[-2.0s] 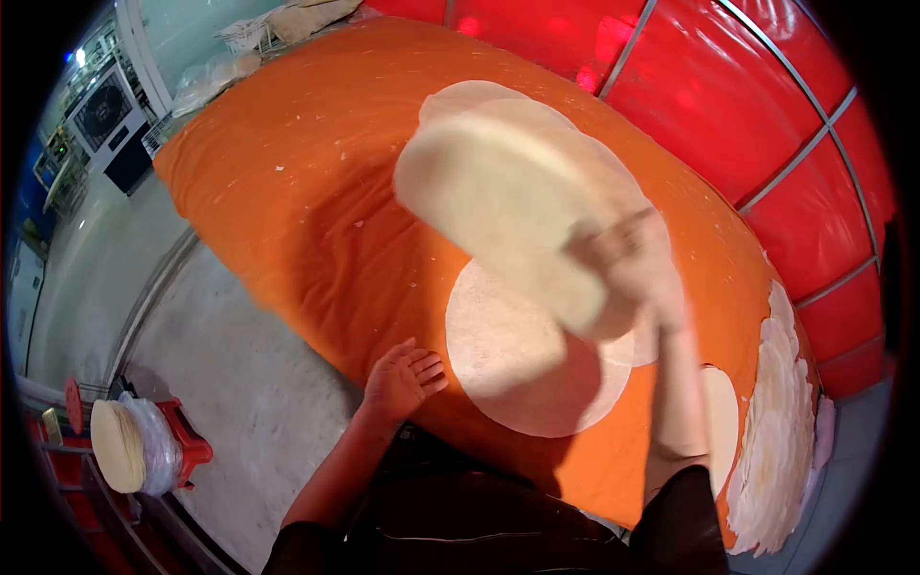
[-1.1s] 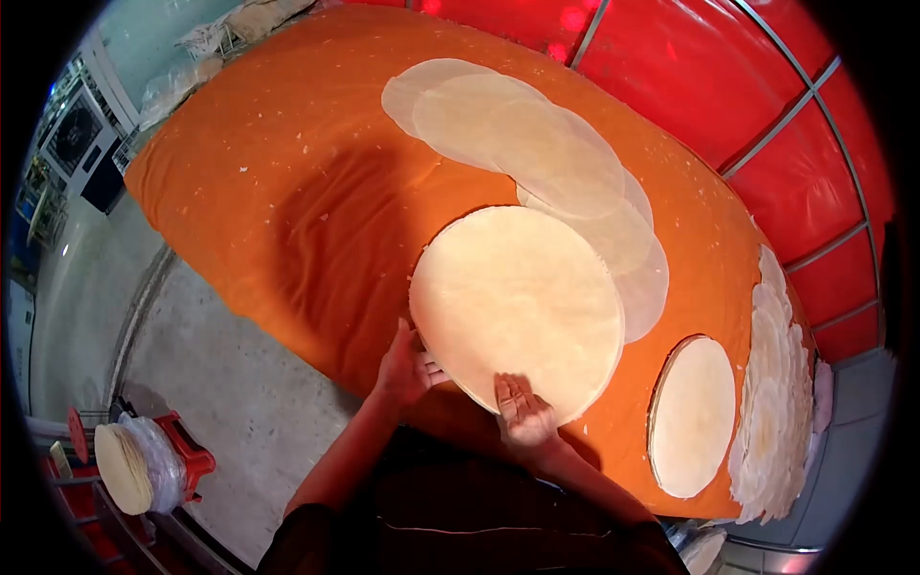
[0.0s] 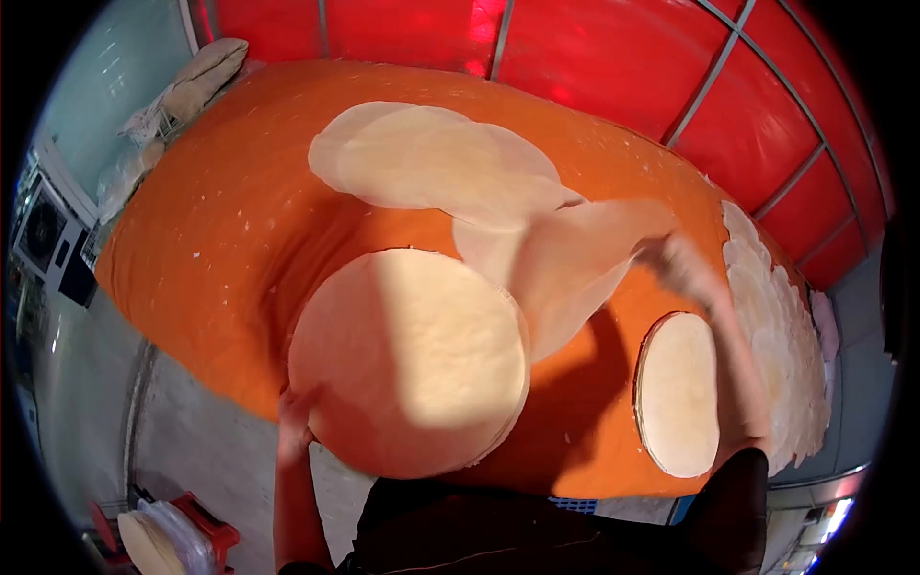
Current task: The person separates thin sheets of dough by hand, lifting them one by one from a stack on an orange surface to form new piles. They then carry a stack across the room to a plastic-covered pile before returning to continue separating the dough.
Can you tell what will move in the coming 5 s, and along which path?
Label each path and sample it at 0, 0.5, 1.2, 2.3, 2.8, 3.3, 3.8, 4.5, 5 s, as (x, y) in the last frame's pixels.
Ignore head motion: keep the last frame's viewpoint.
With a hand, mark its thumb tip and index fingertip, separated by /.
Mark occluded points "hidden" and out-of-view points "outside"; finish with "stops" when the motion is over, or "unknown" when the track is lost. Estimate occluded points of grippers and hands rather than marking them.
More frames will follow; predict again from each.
stack of round dough sheets: (408, 362) (379, 404) (401, 375) (473, 351) (493, 360) (504, 366) (509, 361) (514, 371) (533, 371)
thin round dough sheet: (582, 266) (413, 331) hidden hidden hidden hidden hidden hidden hidden
left hand: (320, 390)/(313, 364) (306, 402)/(327, 395) (318, 406)/(328, 390) (384, 365)/(374, 366) (399, 366)/(406, 356) (421, 386)/(430, 377) (428, 352)/(424, 353) (440, 384)/(447, 353) (461, 390)/(462, 356)
right hand: (652, 270)/(634, 260) (453, 424)/(445, 397) (385, 462)/(373, 441) (569, 348)/(575, 348) (595, 351)/(591, 344) (611, 380)/(601, 371) (599, 386)/(603, 377) stops

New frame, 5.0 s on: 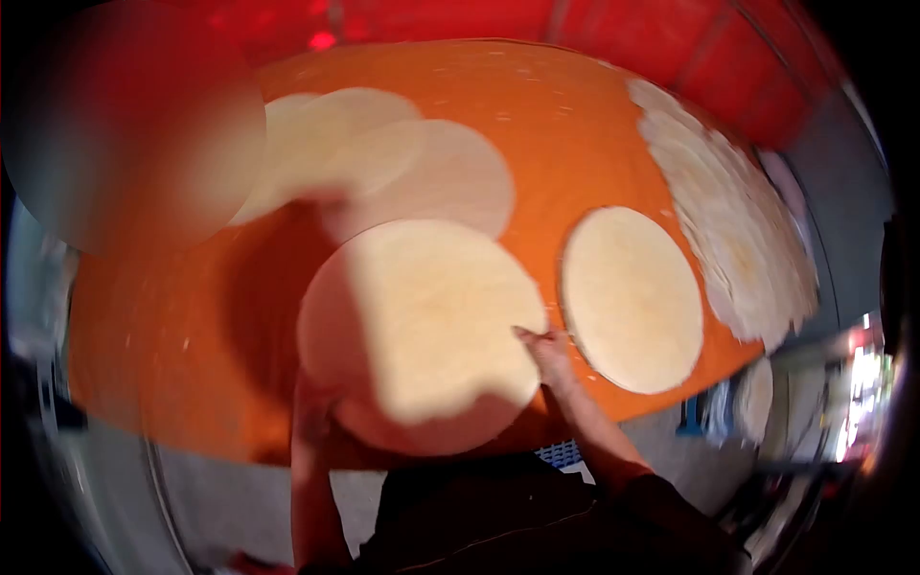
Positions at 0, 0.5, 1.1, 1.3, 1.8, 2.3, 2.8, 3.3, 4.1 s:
stack of round dough sheets: (423, 336) (426, 339) (416, 345) (411, 349) (406, 349) (409, 347) (409, 346) (417, 340) (492, 319)
left hand: (348, 383)/(338, 348) (339, 416)/(330, 397) (347, 413)/(335, 400) (349, 417)/(321, 409) (333, 415)/(312, 413) (342, 405)/(340, 402) (335, 404)/(324, 404) (325, 380)/(314, 380) (367, 337)/(359, 307)
right hand: (517, 332)/(521, 320) (519, 329)/(520, 313) (520, 331)/(524, 313) (519, 333)/(525, 310) (520, 332)/(531, 303) (519, 332)/(531, 303) (516, 332)/(524, 310) (521, 329)/(522, 315) (571, 307)/(574, 281)

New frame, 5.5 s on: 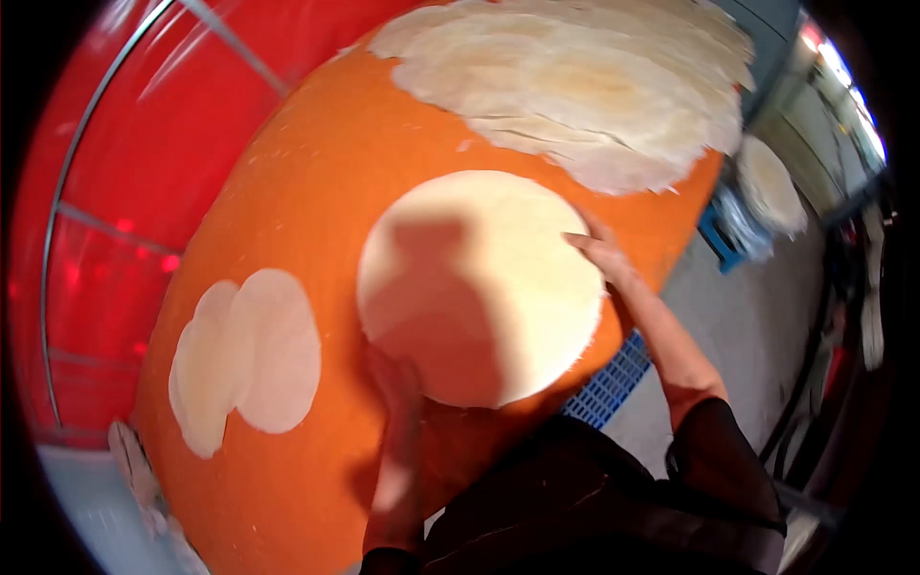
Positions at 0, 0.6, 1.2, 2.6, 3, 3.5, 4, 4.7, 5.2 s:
thin layered round dough sheets: (273, 351) (273, 351) (305, 388) (259, 405) (244, 378) (207, 380) (246, 423) (145, 332) (236, 409)
thin round dough sheet: hidden hidden (207, 378) (207, 378) (211, 384) (263, 435) hidden hidden hidden
thin round dough sheet: hidden hidden hidden hidden hidden hidden (172, 428) (176, 422) (213, 491)
thin round dough sheet: hidden hidden hidden (168, 458) (168, 458) (168, 458) (168, 458) (178, 433) (213, 491)
left hand: (398, 360)/(380, 338) (303, 433)/(295, 429) (240, 453)/(252, 442) (241, 473)/(249, 467) (207, 444)/(214, 438) (245, 491)/(249, 482) (245, 492)/(248, 482) (205, 429)/(215, 426) (258, 491)/(258, 484)
right hand: (565, 236)/(568, 210) (381, 309)/(373, 296) (331, 449)/(325, 443) (277, 466)/(262, 457) (233, 410)/(230, 412) (210, 428)/(193, 427) (261, 471)/(248, 466) (111, 371)/(113, 365) (246, 455)/(238, 448)

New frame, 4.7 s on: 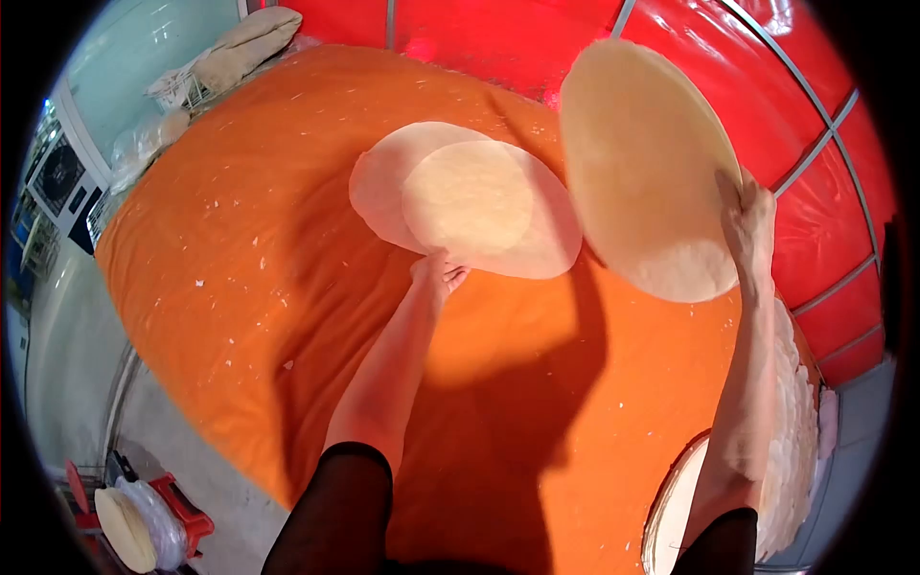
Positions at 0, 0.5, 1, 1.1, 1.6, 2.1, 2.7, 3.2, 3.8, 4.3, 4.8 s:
thin layered round dough sheets: (650, 172) (495, 304) (490, 348) (495, 329) (445, 327) (435, 370) (532, 356) (535, 438) (550, 441) (707, 514) (708, 529)
thin round dough sheet: (492, 210) (466, 392) hidden hidden hidden hidden hidden hidden hidden hidden hidden
thin round dough sheet: (431, 187) (374, 315) (379, 311) (383, 315) (418, 404) hidden hidden hidden hidden hidden hidden
left hand: (449, 242)/(451, 255) (429, 412)/(442, 408) (431, 405)/(448, 398) (433, 410)/(450, 405) (386, 441)/(400, 436) (402, 452)/(413, 442) (411, 427)/(399, 402) (453, 436)/(434, 432) (447, 439)/(447, 423) (654, 535)/(653, 502) (689, 535)/(683, 528)
right hand: (722, 173)/(722, 178) (510, 392)/(503, 365) (502, 429)/(494, 401) (519, 419)/(514, 400) (475, 423)/(461, 393) (425, 452)/(414, 422) (631, 403)/(629, 378) (625, 461)/(629, 450) (600, 474)/(607, 462) (728, 516)/(739, 502) (729, 526)/(731, 514)

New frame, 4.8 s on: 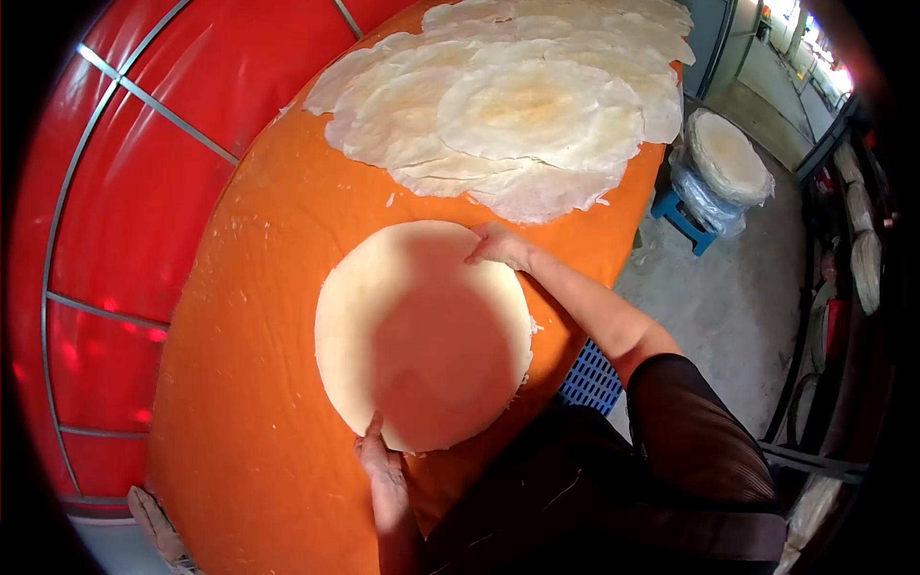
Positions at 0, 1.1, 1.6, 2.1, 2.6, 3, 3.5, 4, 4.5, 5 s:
thick stack of round dough sheets: (424, 336) (413, 337) (400, 342) (403, 356) (393, 368) (421, 363) (428, 365) (437, 356) (506, 408) (609, 543)
left hand: (375, 411)/(372, 409) (347, 407)/(356, 400) (327, 393)/(330, 381) (317, 383)/(332, 379) (330, 418)/(336, 406) (345, 402)/(349, 395) (346, 379)/(355, 372) (439, 372)/(441, 364) (579, 428)/(577, 413) (658, 558)/(659, 542)
right hand: (467, 262)/(461, 244) (478, 257)/(475, 256) (480, 298)/(481, 282) (465, 286)/(470, 280) (489, 298)/(480, 291) (501, 289)/(500, 273) (502, 339)/(500, 331) (508, 335)/(503, 323) (548, 424)/(558, 397) (628, 558)/(632, 544)

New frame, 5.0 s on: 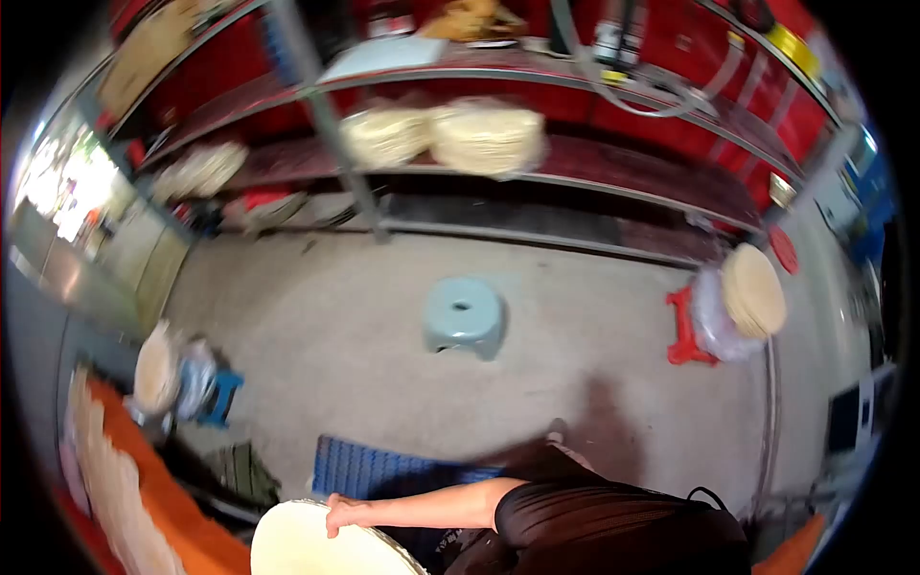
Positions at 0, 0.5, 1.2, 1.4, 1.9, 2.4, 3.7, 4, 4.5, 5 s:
thick stack of round dough sheets: (331, 549) (620, 294) (755, 253) (769, 264) (761, 284) (757, 289) (757, 285) (753, 284) (753, 284) hidden
left hand: (317, 501)/(320, 492) (584, 276)/(574, 276) (733, 213)/(728, 212) (753, 233)/(748, 235) (761, 282)/(752, 287) (765, 294)/(757, 299) (755, 291)/(749, 296) (743, 306)/(723, 313) (735, 486)/(735, 489) (686, 489)/(678, 496)
right hand: (331, 533)/(332, 521) (674, 284)/(670, 284) (786, 269)/(784, 271) (796, 268)/(793, 271) (785, 262)/(782, 263) (777, 271)/(772, 270) (777, 279)/(770, 280) (801, 281)/(797, 282) (770, 278)/(766, 275) (703, 336)/(699, 331)

